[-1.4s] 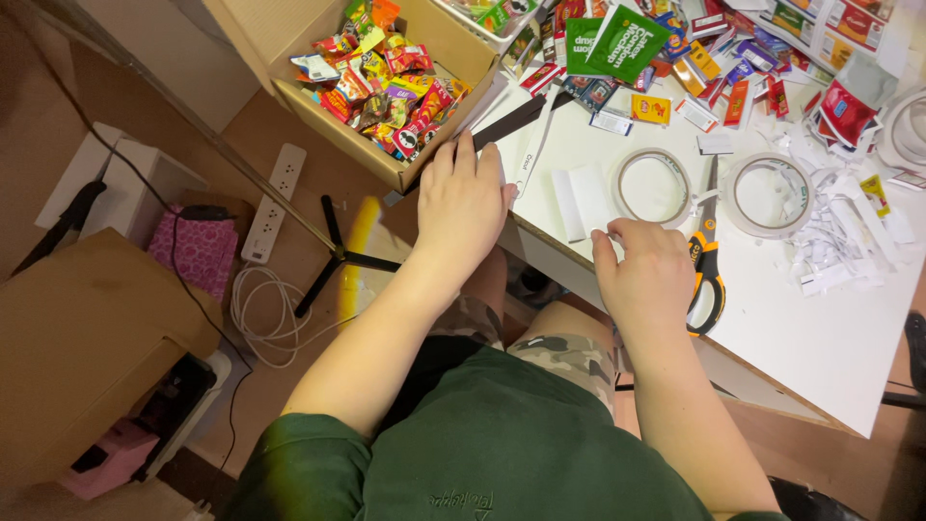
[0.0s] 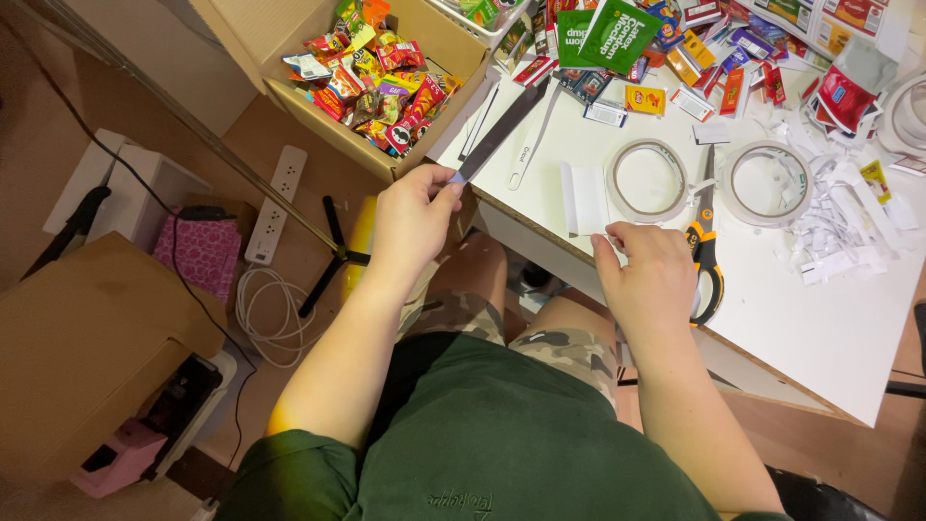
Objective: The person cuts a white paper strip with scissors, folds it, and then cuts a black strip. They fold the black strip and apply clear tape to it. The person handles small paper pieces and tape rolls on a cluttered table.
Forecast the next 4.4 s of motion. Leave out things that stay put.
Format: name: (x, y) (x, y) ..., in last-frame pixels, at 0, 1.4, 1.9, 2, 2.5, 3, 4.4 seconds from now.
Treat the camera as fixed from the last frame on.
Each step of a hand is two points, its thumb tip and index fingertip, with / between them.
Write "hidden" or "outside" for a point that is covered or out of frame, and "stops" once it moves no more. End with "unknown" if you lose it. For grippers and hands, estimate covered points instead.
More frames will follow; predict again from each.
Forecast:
black strip with white backing: (501, 132) (499, 121) (648, 278) (625, 325) (588, 298) (587, 290) (559, 322)
left hand: (461, 188)/(460, 179) (458, 183)/(474, 184) (581, 336)/(600, 313) (582, 362)/(602, 338) (580, 306)/(563, 277) (570, 307)/(565, 293) (567, 305)/(567, 316)
right hand: (599, 237)/(610, 231) (581, 256)/(589, 248) (616, 272)/(630, 271) (627, 290)/(632, 291) (624, 282)/(592, 270) (603, 280)/(608, 246) (566, 321)/(610, 259)

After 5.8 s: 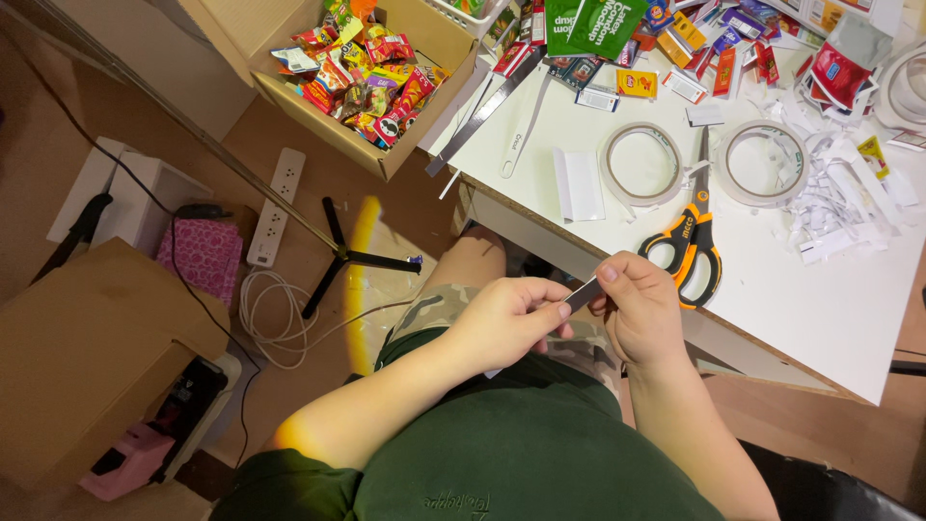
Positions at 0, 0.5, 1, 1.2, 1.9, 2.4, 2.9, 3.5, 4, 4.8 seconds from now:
black strip with white backing: (576, 300) (574, 303) (574, 304) (577, 305) (577, 296) (557, 291) (526, 280) (491, 236) (494, 235) (509, 238)
orange and black scissors: (696, 217) (696, 217) (696, 217) (696, 217) (696, 217) (695, 223) (725, 229) (610, 323) (600, 324) (597, 321)
left hand: (565, 308)/(577, 310) (561, 307)/(576, 307) (565, 302)/(575, 316) (567, 302)/(577, 314) (566, 297)/(575, 310) (556, 283)/(567, 278) (533, 265)/(555, 248) (491, 237)/(511, 198) (490, 243)/(514, 205) (499, 253)/(524, 218)
right hand: (604, 264)/(596, 282) (599, 261)/(601, 282) (601, 269)/(600, 290) (606, 270)/(603, 290) (629, 264)/(617, 291) (683, 266)/(710, 237) (692, 265)/(740, 219) (614, 368)/(594, 302) (607, 368)/(584, 307) (602, 359)/(581, 302)

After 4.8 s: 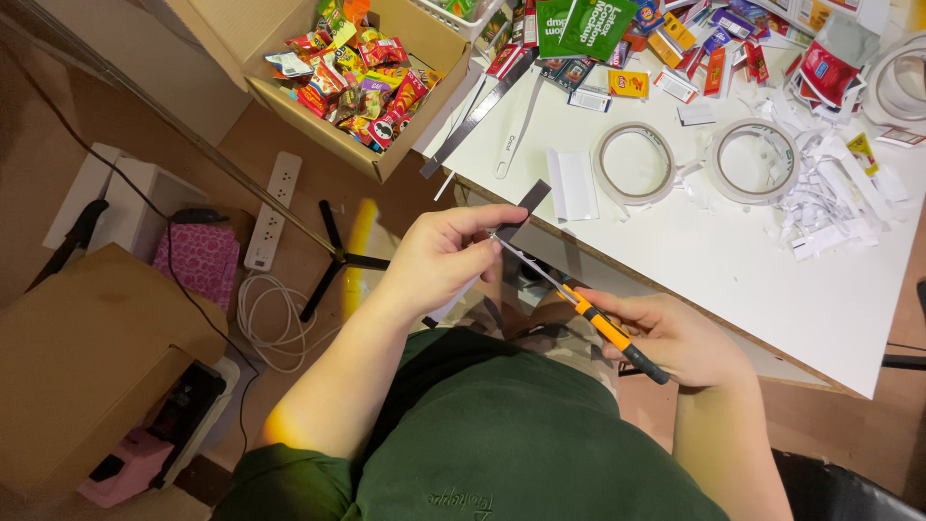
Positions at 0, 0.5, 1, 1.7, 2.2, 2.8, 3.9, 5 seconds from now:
black strip with white backing: (503, 234) (512, 203) (500, 202) (512, 214) (513, 211) (528, 226) (536, 277) (550, 263)
orange and black scissors: (593, 316) (586, 319) (597, 315) (592, 309) (589, 315) (675, 215) (675, 200) (675, 200)
left hand: (494, 249)/(518, 214) (498, 221)/(505, 207) (489, 218)/(499, 189) (497, 224)/(505, 200) (499, 220)/(506, 198) (529, 251)/(526, 220) (528, 267)/(539, 263) (545, 280)/(547, 274)
right hand: (598, 354)/(577, 298) (596, 361)/(578, 306) (629, 357)/(577, 338) (634, 348)/(589, 338) (614, 357)/(572, 307) (689, 263)/(684, 214) (627, 229)/(633, 206) (550, 293)/(551, 279)

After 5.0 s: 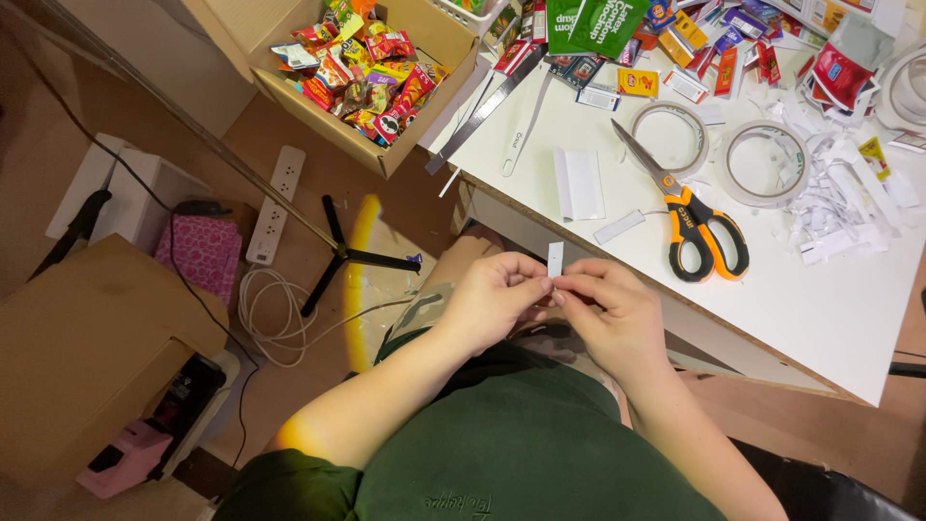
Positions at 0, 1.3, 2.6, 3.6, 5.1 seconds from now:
black strip with white backing: (554, 265) (548, 275) (560, 289) (557, 278) (551, 286)
left hand: (549, 282)/(551, 276) (542, 296)/(539, 249) (536, 316)/(558, 291) (542, 309)/(548, 303) (538, 317)/(546, 312)
right hand: (554, 295)/(555, 281) (555, 299)/(554, 297) (571, 304)/(571, 307) (557, 301)/(557, 295) (556, 311)/(553, 303)

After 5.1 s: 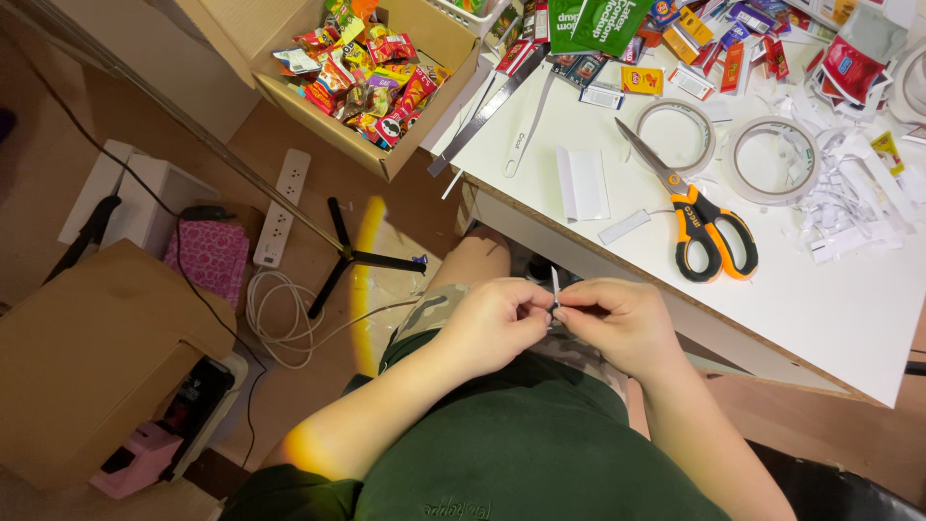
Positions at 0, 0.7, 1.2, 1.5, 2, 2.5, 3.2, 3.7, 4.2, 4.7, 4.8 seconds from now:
black strip with white backing: (556, 288) (550, 282) (557, 294) (556, 294) (556, 297) (556, 296) (556, 295) (560, 306) (553, 294) (560, 306) (561, 307)
right hand: (561, 313)/(558, 305) (557, 302)/(556, 296) (582, 289)/(584, 292) (567, 297)/(563, 296) (563, 308)/(560, 309) (563, 308)/(556, 305) (564, 310)/(561, 307) (566, 307)/(572, 316) (555, 301)/(555, 305) (572, 298)/(579, 305) (576, 297)/(585, 302)

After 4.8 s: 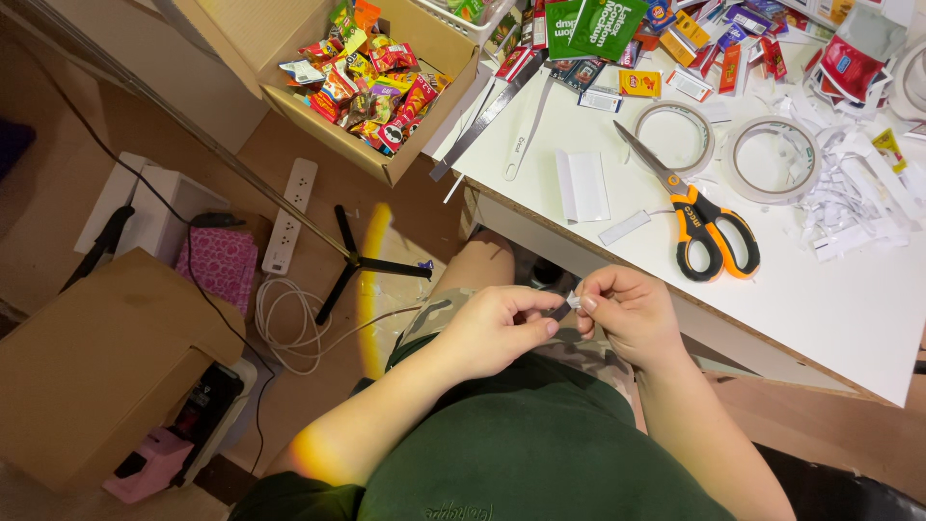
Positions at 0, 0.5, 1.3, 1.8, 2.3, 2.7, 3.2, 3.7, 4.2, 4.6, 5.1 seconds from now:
left hand: (552, 329)/(562, 310) (541, 325)/(554, 299) (546, 323)/(568, 303) (545, 325)/(564, 301) (551, 321)/(566, 292) (547, 325)/(564, 309) (542, 331)/(566, 315) (548, 314)/(568, 293) (538, 322)/(559, 304) stops
right hand: (578, 298)/(587, 303) (622, 275)/(625, 277) (574, 301)/(576, 299) (585, 288)/(591, 292) (570, 296)/(568, 290) (573, 305)/(573, 303) (579, 311)/(575, 311) (576, 304)/(574, 297) (585, 302)/(583, 306) (577, 304)/(572, 306) (576, 297)/(576, 298)

